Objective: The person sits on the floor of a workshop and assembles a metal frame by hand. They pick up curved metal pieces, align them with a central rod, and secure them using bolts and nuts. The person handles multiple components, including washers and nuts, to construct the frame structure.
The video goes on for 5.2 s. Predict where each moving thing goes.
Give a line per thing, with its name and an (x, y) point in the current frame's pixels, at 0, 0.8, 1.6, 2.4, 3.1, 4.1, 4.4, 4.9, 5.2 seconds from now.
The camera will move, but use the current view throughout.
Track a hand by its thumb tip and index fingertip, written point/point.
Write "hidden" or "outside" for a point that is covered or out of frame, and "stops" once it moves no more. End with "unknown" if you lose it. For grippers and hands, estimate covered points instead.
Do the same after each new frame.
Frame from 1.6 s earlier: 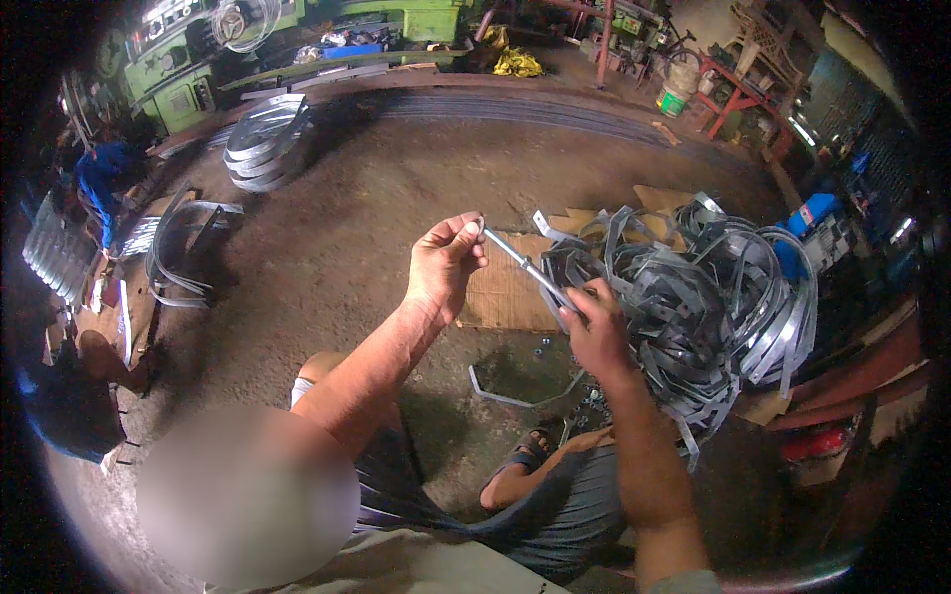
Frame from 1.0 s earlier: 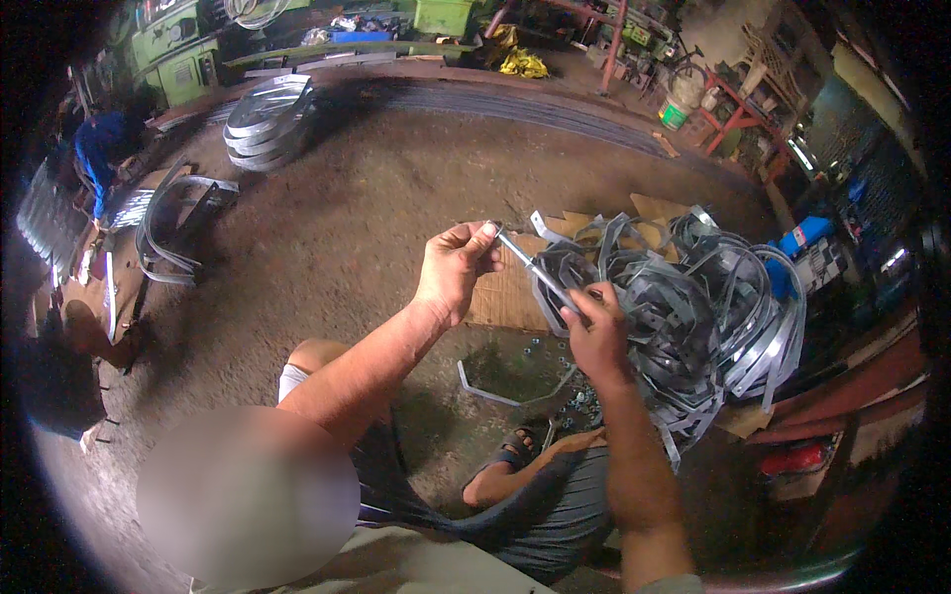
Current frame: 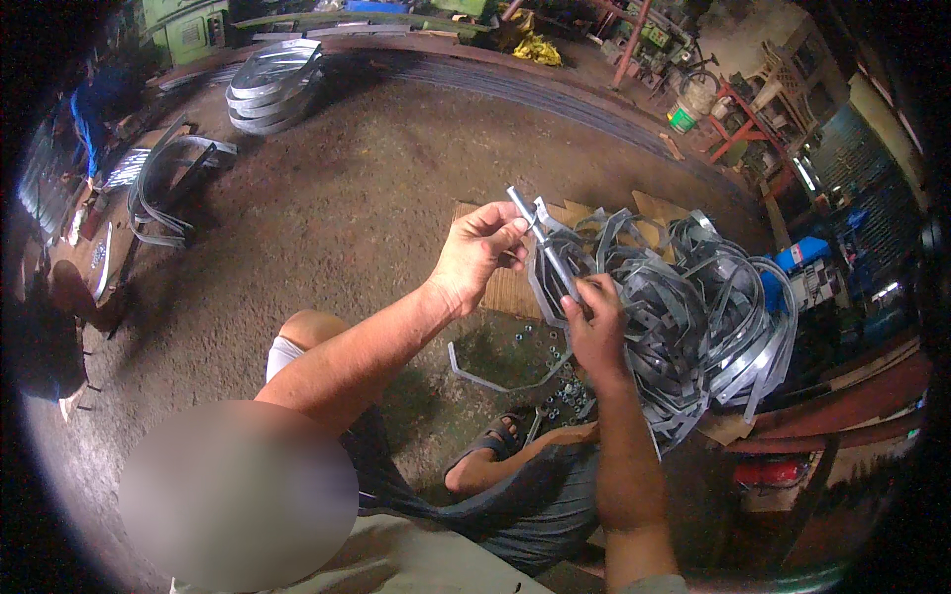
threaded metal rod: (553, 257) (530, 295) (566, 247) (559, 254) (551, 255) (476, 350) (429, 343) (420, 369) (420, 369)
left hand: (526, 221)/(530, 218) (527, 300)/(523, 275) (479, 227)/(467, 220) (485, 236)/(470, 230) (489, 246)/(468, 239) (438, 375)/(424, 389) (409, 376)/(400, 393) (376, 405)/(360, 396) (397, 376)/(383, 363)
right hand: (568, 301)/(572, 283) (550, 307)/(552, 288) (675, 292)/(678, 290) (663, 290)/(667, 290) (619, 277)/(623, 265) (637, 286)/(640, 290) (657, 316)/(662, 323) (706, 336)/(713, 343) (717, 312)/(723, 321)

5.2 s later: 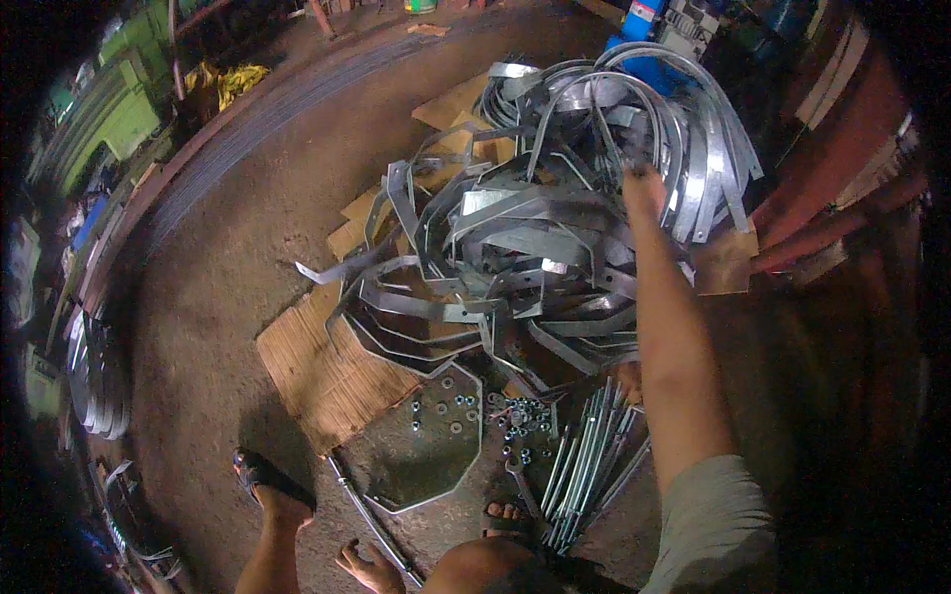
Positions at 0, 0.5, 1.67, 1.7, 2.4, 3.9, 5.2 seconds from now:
U-shaped curved metal strap: (612, 111) (584, 89) (635, 182) (638, 186) (733, 354) (276, 449) (361, 416)
left hand: (371, 540)/(356, 532) (244, 502)/(252, 482) (273, 586)/(256, 563) (277, 592)/(264, 572) outside/(298, 589) (321, 549)/(307, 539) (379, 521)/(362, 523)
right hand: (628, 167)/(644, 169) (571, 93)/(589, 116) (732, 177)/(702, 161) (738, 186)/(709, 171) (828, 370)/(801, 360) (253, 501)/(274, 488) (402, 495)/(415, 453)

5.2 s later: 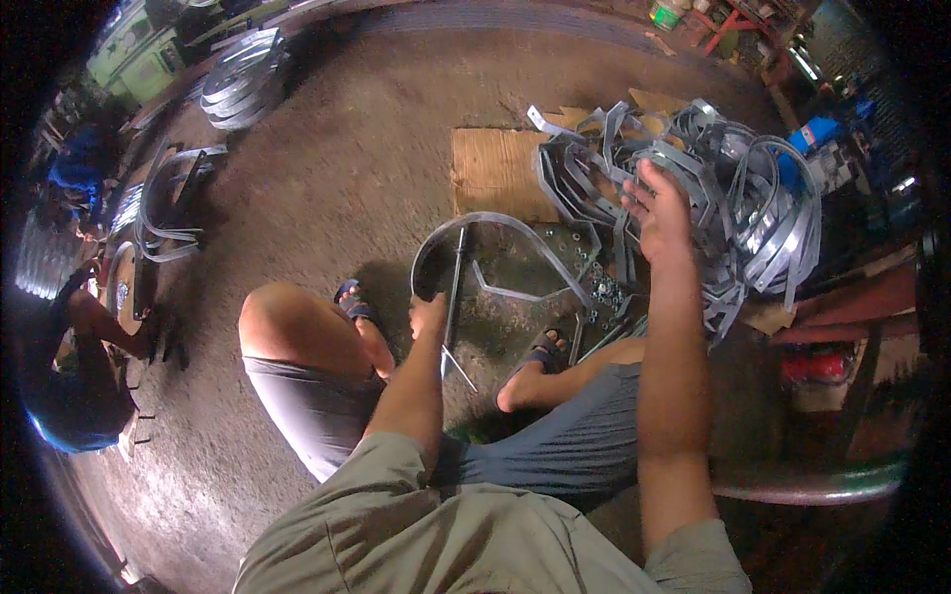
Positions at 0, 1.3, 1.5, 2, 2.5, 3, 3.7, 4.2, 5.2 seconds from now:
U-shaped curved metal strap: (487, 217) (483, 215) (483, 215) (483, 215) (462, 221) (469, 226) (489, 184) (483, 171) (478, 172)
left hand: (445, 295)/(418, 296) (501, 296)/(490, 271) (507, 276)/(496, 259) (483, 325)/(470, 317) (449, 343)/(422, 346) (436, 358)/(424, 364) (408, 283)/(404, 302) (436, 283)/(413, 277) (449, 274)/(451, 262)
right hand: (648, 162)/(644, 165) (689, 292)/(665, 267) (800, 274)/(783, 252) (730, 224)/(723, 226) (577, 288)/(587, 281) (567, 312)/(575, 305) (559, 293)/(566, 299) (579, 286)/(584, 286) (629, 134)/(616, 136)

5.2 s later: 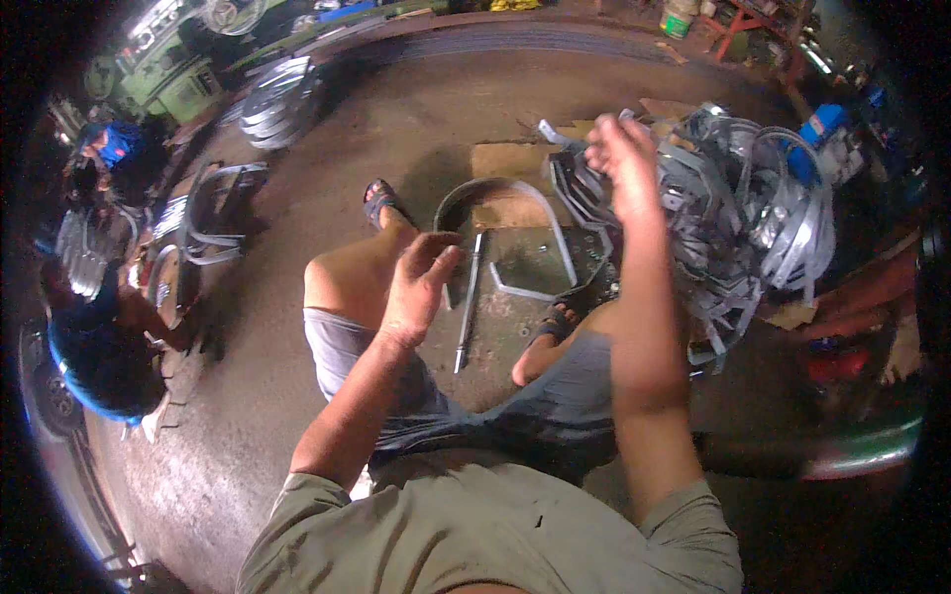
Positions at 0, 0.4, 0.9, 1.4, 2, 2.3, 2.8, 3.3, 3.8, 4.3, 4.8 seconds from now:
U-shaped curved metal strap: (498, 184) (498, 184) (498, 184) (492, 177) (486, 175) (492, 171) (474, 200) (498, 196) (499, 232) (478, 242) (482, 244)
angular bent metal bracket: (553, 297) (553, 297) (553, 297) (557, 303) (563, 303) (581, 283) (636, 108) (592, 140) (576, 105) (530, 102) (538, 104)
left hand: (453, 250)/(458, 244) (450, 240)/(452, 219) (465, 327)/(455, 319) (458, 310)/(436, 312) (454, 299)/(442, 292) (462, 262)/(442, 244) (455, 211)/(450, 208) (469, 204)/(467, 181) (453, 171)/(445, 178) (433, 175)/(426, 182) (423, 175)/(415, 184)
right hand: (606, 128)/(599, 132) (512, 232)/(521, 224) (541, 303)/(547, 311) (556, 308)/(566, 320) (564, 313)/(569, 317) (589, 290)/(597, 292) (635, 162)/(649, 154) (623, 182)/(627, 167) (612, 152)/(611, 135) (583, 151)/(577, 126) (588, 148)/(587, 126)

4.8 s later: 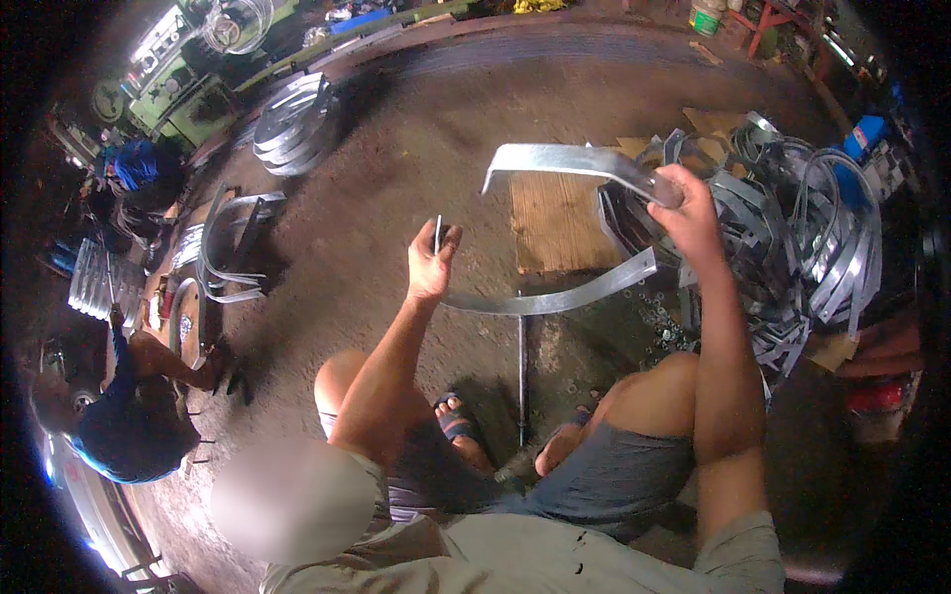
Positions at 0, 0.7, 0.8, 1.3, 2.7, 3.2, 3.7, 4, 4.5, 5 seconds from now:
U-shaped curved metal strap: (528, 306) (501, 311) (494, 315) (524, 345) (560, 334) (554, 334) (557, 337) (556, 336) (533, 336) (527, 336)
angular bent metal bracket: (609, 163) (679, 234) (679, 229) (648, 176) (597, 195) (587, 202) (593, 185) (586, 180) (555, 169) (543, 167)
left hand: (458, 231)/(449, 241) (449, 244)/(434, 246) (438, 247)/(423, 254) (445, 273)/(434, 275) (504, 258)/(495, 249) (488, 231)/(485, 229) (482, 222)/(481, 227) (474, 219)/(471, 221) (438, 217)/(439, 223) (427, 224)/(429, 225)
right hand: (656, 206)/(657, 178) (707, 255)/(704, 237) (708, 252)/(706, 234) (687, 222)/(681, 198) (657, 224)/(643, 194) (645, 234)/(634, 204) (687, 259)/(685, 233) (669, 274)/(665, 243) (640, 260)/(637, 230) (638, 247)/(637, 219)

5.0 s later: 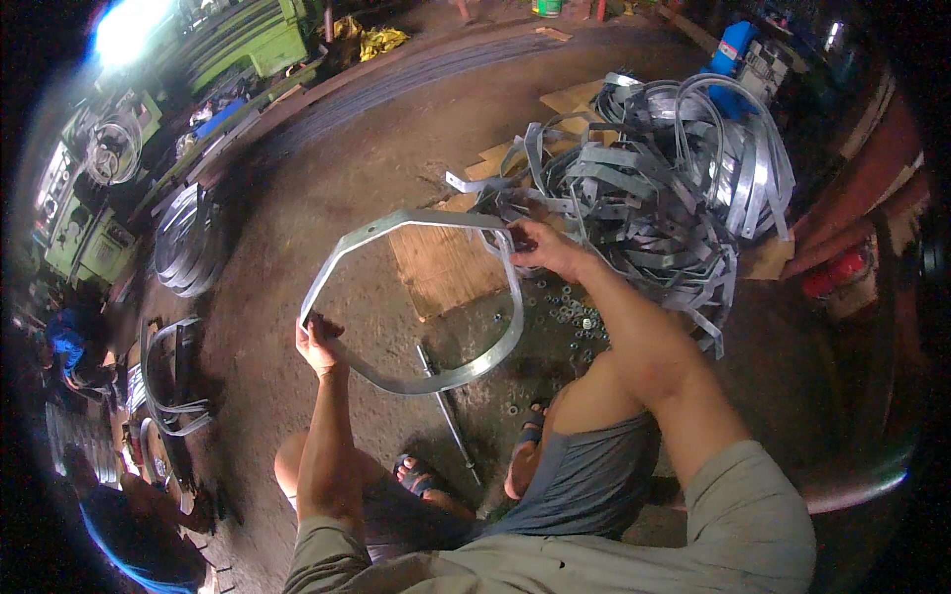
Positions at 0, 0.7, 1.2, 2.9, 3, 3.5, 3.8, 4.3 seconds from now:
threaded metal rod: (449, 414) (449, 414) (449, 414) (467, 438) (468, 440) (463, 389) (489, 341) (471, 314)
U-shaped curved metal strap: (443, 382) (453, 376) (443, 377) (410, 358) (409, 357) (438, 364) (443, 372) (415, 379)
angular bent metal bracket: (389, 223) (393, 218) (382, 228) (370, 242) (369, 241) (386, 229) (396, 229) (389, 246)
left hand: (310, 315)/(313, 315) (287, 325)/(321, 304) (280, 320)/(316, 310) (309, 291)/(332, 301) (305, 293)/(332, 308) (308, 299)/(330, 307) (304, 301)/(330, 304) (286, 314)/(309, 314)
right hand: (508, 262)/(500, 234) (531, 256)/(524, 229) (521, 259)/(514, 226) (463, 440)/(467, 426) (460, 442)/(463, 428) (452, 396)/(464, 387) (499, 338)/(507, 327) (465, 316)/(477, 315)

